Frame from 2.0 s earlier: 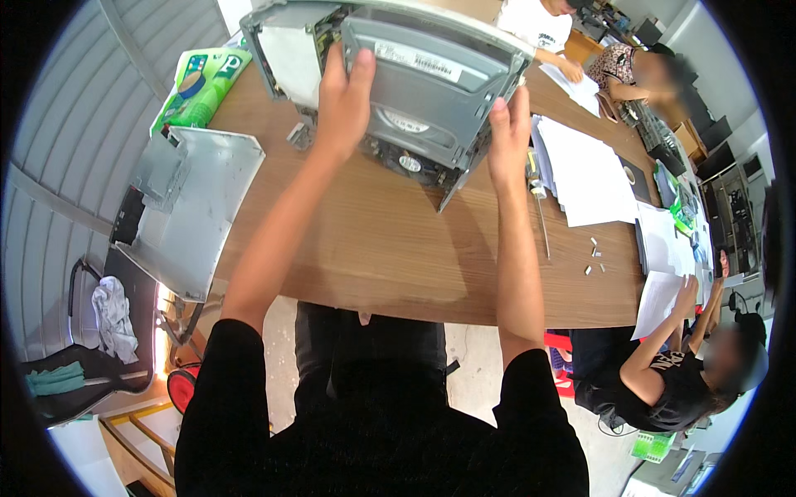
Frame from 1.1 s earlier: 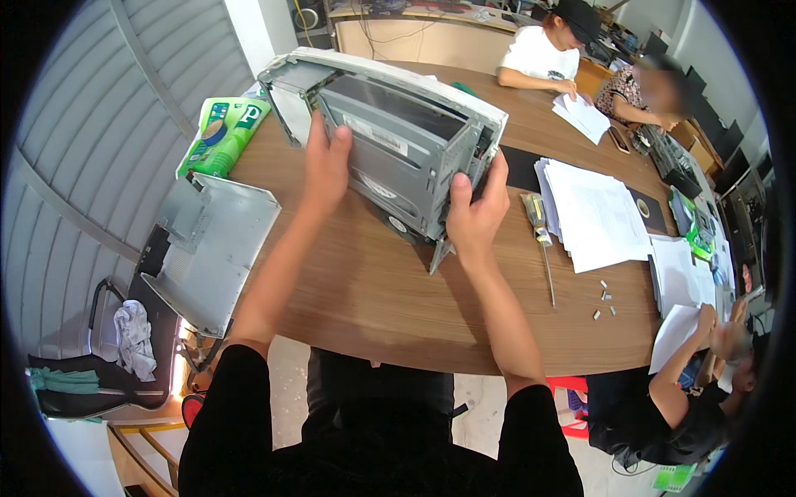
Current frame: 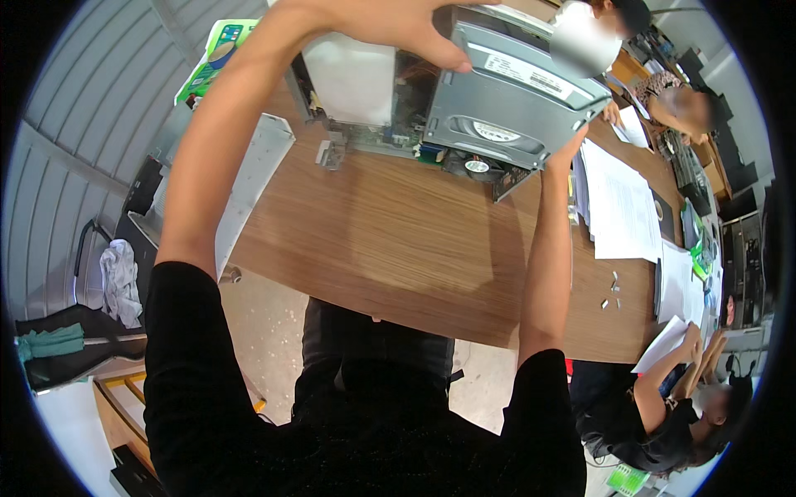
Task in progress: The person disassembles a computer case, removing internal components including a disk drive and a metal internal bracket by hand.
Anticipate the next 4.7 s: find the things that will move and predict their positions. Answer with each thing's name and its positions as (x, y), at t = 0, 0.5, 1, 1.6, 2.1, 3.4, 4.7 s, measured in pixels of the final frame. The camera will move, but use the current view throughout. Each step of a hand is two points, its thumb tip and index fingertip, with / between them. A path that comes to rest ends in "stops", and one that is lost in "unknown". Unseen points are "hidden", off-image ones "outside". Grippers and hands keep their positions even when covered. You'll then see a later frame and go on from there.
open computer case: (417, 87) (465, 88) (483, 103) (438, 105) (484, 113) (485, 110) (492, 114)
disk drive in metal bracket: (512, 102) (475, 90) (444, 114) (346, 119) (374, 121) (382, 116) (394, 113)
left hand: (461, 73)/outside (414, 61)/outside (357, 61)/outside (315, 113)/(316, 94) (311, 51)/(326, 38) (316, 37)/(333, 29) (341, 49)/(349, 32)
right hand: (571, 108)/(558, 92) (520, 144)/(537, 96) (488, 175)/(519, 138) (472, 189)/(513, 156) (509, 179)/(522, 140) (525, 175)/(515, 139) (525, 173)/(521, 138)

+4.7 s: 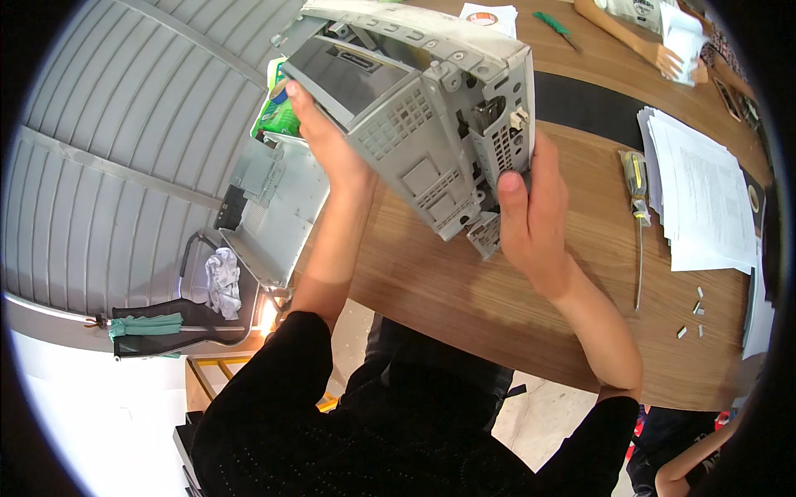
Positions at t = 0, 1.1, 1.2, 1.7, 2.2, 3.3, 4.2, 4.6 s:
open computer case: (448, 109) (442, 126) (428, 120) (421, 111) (423, 116) (423, 123) stops
disk drive in metal bracket: (383, 130) (340, 158) (329, 162) (339, 200) (286, 261) (310, 250) (336, 228) (320, 206)
left hand: (299, 95)/(321, 69) (312, 99)/(341, 71) (296, 114)/(325, 82) (263, 156)/(329, 122) (280, 201)/(321, 162) (300, 188)/(356, 167) (328, 193)/(374, 174) (309, 192)/(348, 166)
right hand: (502, 171)/(507, 125) (485, 185)/(496, 134) (491, 182)/(503, 132) (521, 176)/(529, 122) (522, 170)/(528, 119) stops

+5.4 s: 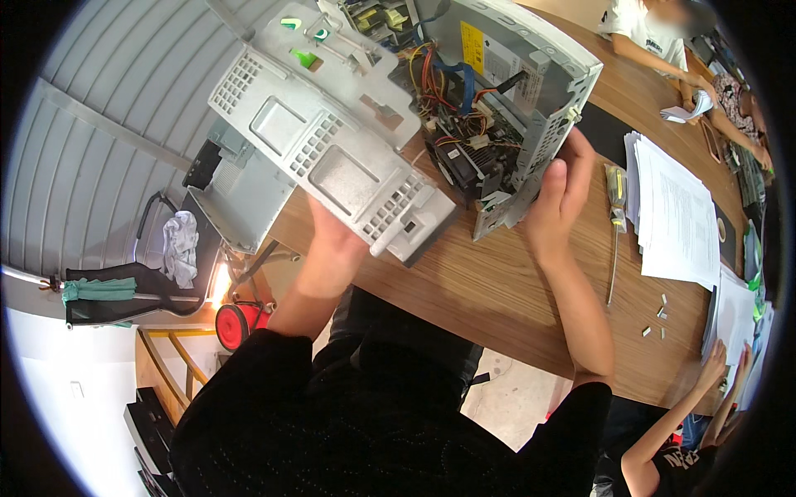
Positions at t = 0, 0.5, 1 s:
open computer case: (488, 99) (527, 75) (527, 75)
disk drive in metal bracket: (333, 147) (417, 108) (442, 122)
left hand: (324, 136)/(366, 116) (361, 134)/(412, 114) (388, 145)/(440, 132)
right hand: (551, 164)/(558, 117) (439, 229)/(538, 156) (468, 236)/(536, 186)

